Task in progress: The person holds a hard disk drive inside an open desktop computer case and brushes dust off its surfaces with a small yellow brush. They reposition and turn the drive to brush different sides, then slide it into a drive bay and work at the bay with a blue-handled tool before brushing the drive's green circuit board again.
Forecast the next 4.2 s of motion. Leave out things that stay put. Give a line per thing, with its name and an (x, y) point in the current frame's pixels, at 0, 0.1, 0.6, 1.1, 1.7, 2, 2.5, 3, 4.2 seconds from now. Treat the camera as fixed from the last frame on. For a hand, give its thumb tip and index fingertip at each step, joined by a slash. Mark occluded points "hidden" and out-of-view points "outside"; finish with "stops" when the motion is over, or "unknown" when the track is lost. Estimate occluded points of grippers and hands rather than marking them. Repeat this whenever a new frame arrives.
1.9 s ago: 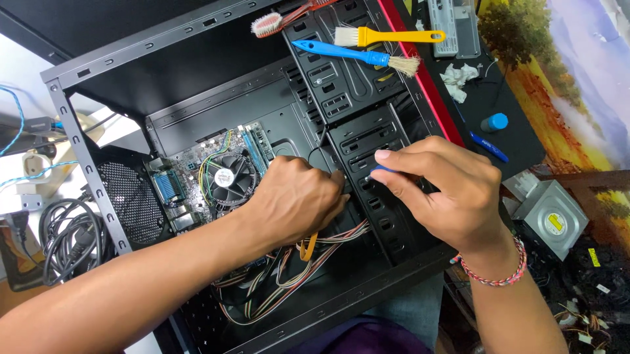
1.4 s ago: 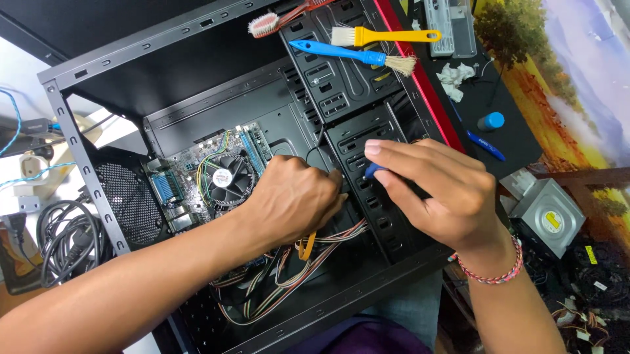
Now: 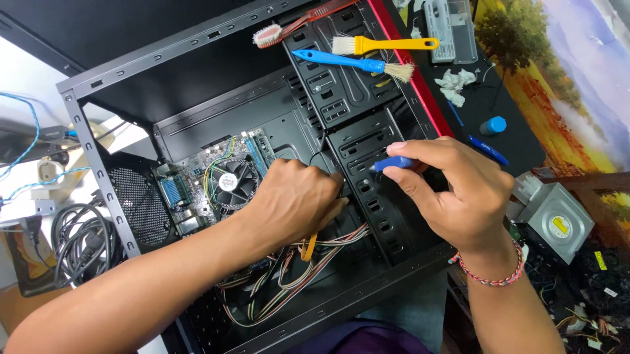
blue-handled screwdriver: (390, 164) (390, 164) (402, 169) (398, 164) (365, 160) (394, 136) (435, 141) stops
left hand: (342, 201)/(316, 196) (342, 202)/(315, 197) (350, 188)/(331, 179) (360, 204)/(359, 185) (369, 204)/(374, 185) (379, 157)/(398, 130) (343, 205)/(320, 176) (328, 207)/(304, 183) (311, 207)/(306, 188)
right hand: (384, 164)/(404, 144) (385, 164)/(405, 145) (393, 158)/(410, 141) (391, 168)/(397, 153) (386, 171)/(388, 164) (438, 155)/(416, 127) (449, 146)/(444, 137) (428, 156)/(428, 144) (419, 159)/(419, 145)

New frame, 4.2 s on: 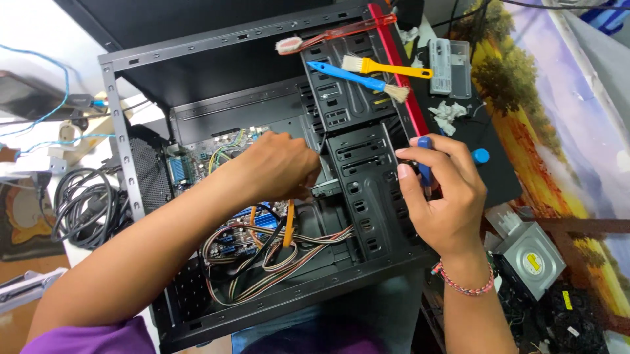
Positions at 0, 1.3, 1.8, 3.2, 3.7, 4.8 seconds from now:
blue-handled screwdriver: (424, 162) (370, 174) (363, 167) (352, 140) stops
left hand: (306, 201)/(303, 183) (342, 196)/(349, 169) (341, 198)/(358, 169) (540, 330)/(553, 313) (542, 295)/(547, 279) (490, 266)/(483, 251)
right hand: (403, 165)/(404, 152) (373, 188)/(384, 169) (374, 187)/(383, 173) (535, 298)/(522, 303) (561, 298)/(548, 304) (504, 285)/(511, 281)

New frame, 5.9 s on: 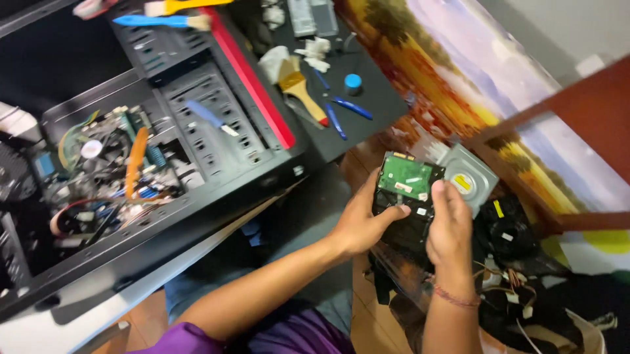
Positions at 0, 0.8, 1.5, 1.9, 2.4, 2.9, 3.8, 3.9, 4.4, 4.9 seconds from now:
blue-handled screwdriver: (211, 117) hidden hidden hidden hidden hidden (142, 74) (131, 74) stops
hard disk drive with green circuit board: (405, 200) (178, 139) (159, 167) (171, 170) (152, 149) (100, 113) (182, 168) (185, 167) (195, 162) (188, 160)
small yellow brush: (185, 5) (185, 5) (185, 5) (185, 5) (185, 5) (185, 5) (185, 5) (185, 5) (246, 39) (242, 0)
left hand: (406, 211)/(391, 166) (69, 247)/(32, 154) (122, 204)/(69, 76) (133, 209)/(111, 82) (134, 183)/(96, 89) (103, 167)/(19, 54) (175, 213)/(137, 123) (179, 210)/(139, 122) (183, 208)/(149, 130) (179, 209)/(146, 121)
right hand: (442, 184)/(427, 180) (165, 82)/(155, 70) (152, 105)/(152, 95) (160, 121)/(168, 116) (157, 84)/(152, 102) (178, 159)/(177, 121) (114, 78)/(106, 56) (103, 79)/(104, 59) (154, 13)/outside (166, 4)/outside

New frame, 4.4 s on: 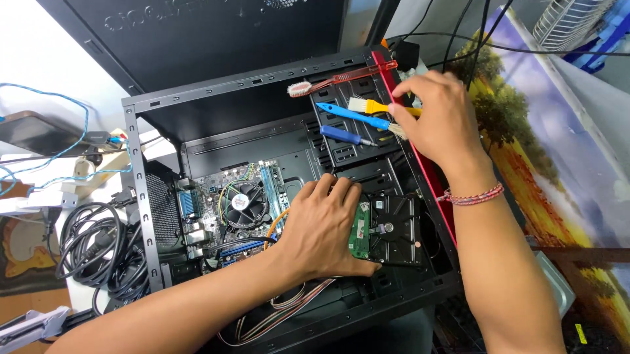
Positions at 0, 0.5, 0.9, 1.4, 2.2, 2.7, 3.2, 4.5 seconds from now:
small yellow brush: (384, 108) (397, 84) (465, 132) (427, 202) (433, 197) (419, 205) (412, 205) (420, 210)
left hand: (373, 271)/(348, 190) (374, 273)/(361, 187) (360, 277)/(361, 176) (357, 237)/(374, 183) (346, 275)/(387, 173) (343, 268)/(383, 165) (342, 267)/(380, 162) (341, 285)/(390, 165)
right hand: (393, 103)/(401, 94) (403, 98)/(407, 91) (452, 120)/(484, 95) (454, 180)/(427, 181) (442, 196)/(433, 191) (433, 202)/(425, 198) (413, 210)/(409, 204) (427, 207)/(422, 204)

